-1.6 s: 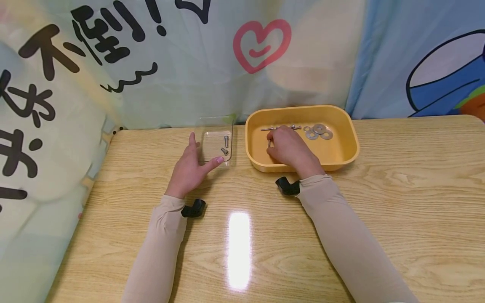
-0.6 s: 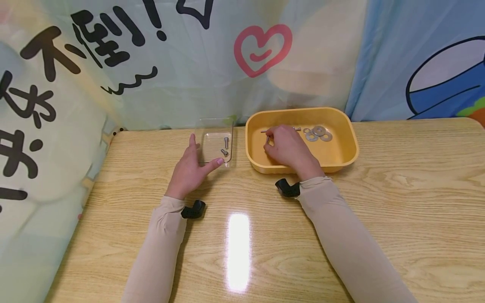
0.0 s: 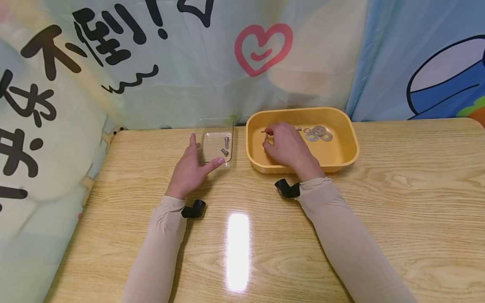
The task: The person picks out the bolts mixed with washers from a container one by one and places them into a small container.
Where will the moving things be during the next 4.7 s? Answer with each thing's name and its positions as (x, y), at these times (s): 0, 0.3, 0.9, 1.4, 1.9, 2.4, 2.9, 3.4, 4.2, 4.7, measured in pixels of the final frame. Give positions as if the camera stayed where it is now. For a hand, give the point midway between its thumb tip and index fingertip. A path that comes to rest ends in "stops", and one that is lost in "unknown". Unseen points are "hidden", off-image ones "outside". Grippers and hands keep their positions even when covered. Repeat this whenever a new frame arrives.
thin silver bolt: (266, 138) (264, 136) (259, 134) (254, 134) (249, 134) (243, 136) (236, 139) (228, 144) (226, 149) (214, 147)
right hand: (280, 138) (279, 137) (274, 135) (268, 135) (264, 136) (258, 137) (251, 140) (245, 144) (243, 148) (243, 148)

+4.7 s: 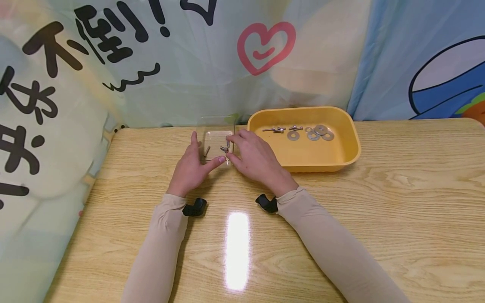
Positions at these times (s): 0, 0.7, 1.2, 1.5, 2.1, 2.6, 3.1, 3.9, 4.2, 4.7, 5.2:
right hand: (244, 147) (248, 143) (256, 137) (260, 136) (268, 133) (273, 130) (278, 129) (286, 131) (287, 133) (287, 136) (288, 137)

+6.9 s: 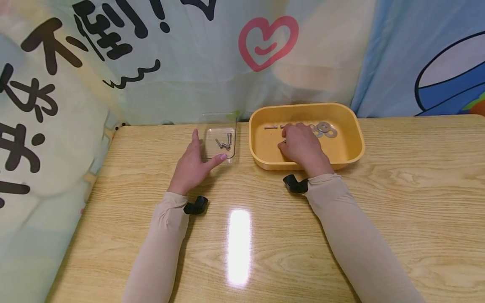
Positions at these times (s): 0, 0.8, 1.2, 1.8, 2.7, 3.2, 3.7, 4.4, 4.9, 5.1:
thick silver bolt: hidden hidden (285, 143) (284, 132) (279, 128) (276, 126) (270, 125) (262, 127) (255, 131) (252, 131)
right hand: (296, 142) (303, 150) (301, 149) (296, 133) (291, 130) (287, 128) (282, 128) (273, 130) (266, 133) (264, 134)

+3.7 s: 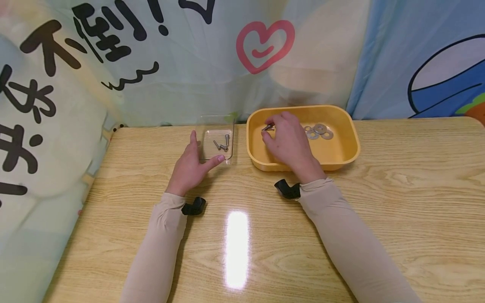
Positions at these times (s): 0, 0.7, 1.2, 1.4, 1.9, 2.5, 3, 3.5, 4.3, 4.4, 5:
thick silver bolt: (268, 127) (259, 129) (253, 132) (250, 133) (245, 134) (236, 139) (230, 143) (227, 146) stops
right hand: (279, 130) (271, 132) (264, 135) (262, 136) (258, 137) (249, 141) (244, 143) (242, 147) (241, 149) (241, 149) (243, 145)

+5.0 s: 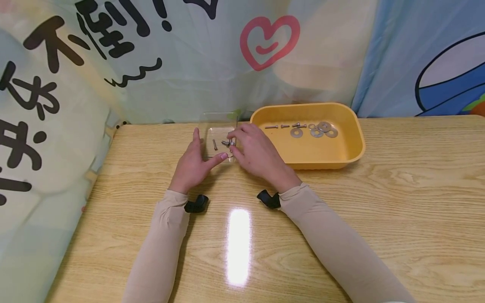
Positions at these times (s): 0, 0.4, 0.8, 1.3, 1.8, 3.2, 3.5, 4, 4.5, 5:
right hand: (246, 143) (250, 140) (256, 136) (262, 133) (267, 131) (278, 134) (278, 136) (278, 137) stops

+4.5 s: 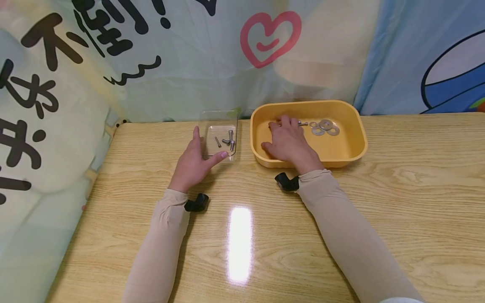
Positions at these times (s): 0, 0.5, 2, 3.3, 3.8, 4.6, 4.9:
long thin silver bolt: (272, 126) (269, 134) (268, 144) (266, 135) (264, 130) (258, 131) (251, 133)
right hand: (280, 135) (281, 138) (283, 144) (282, 137) (281, 132) (275, 132) (269, 133)

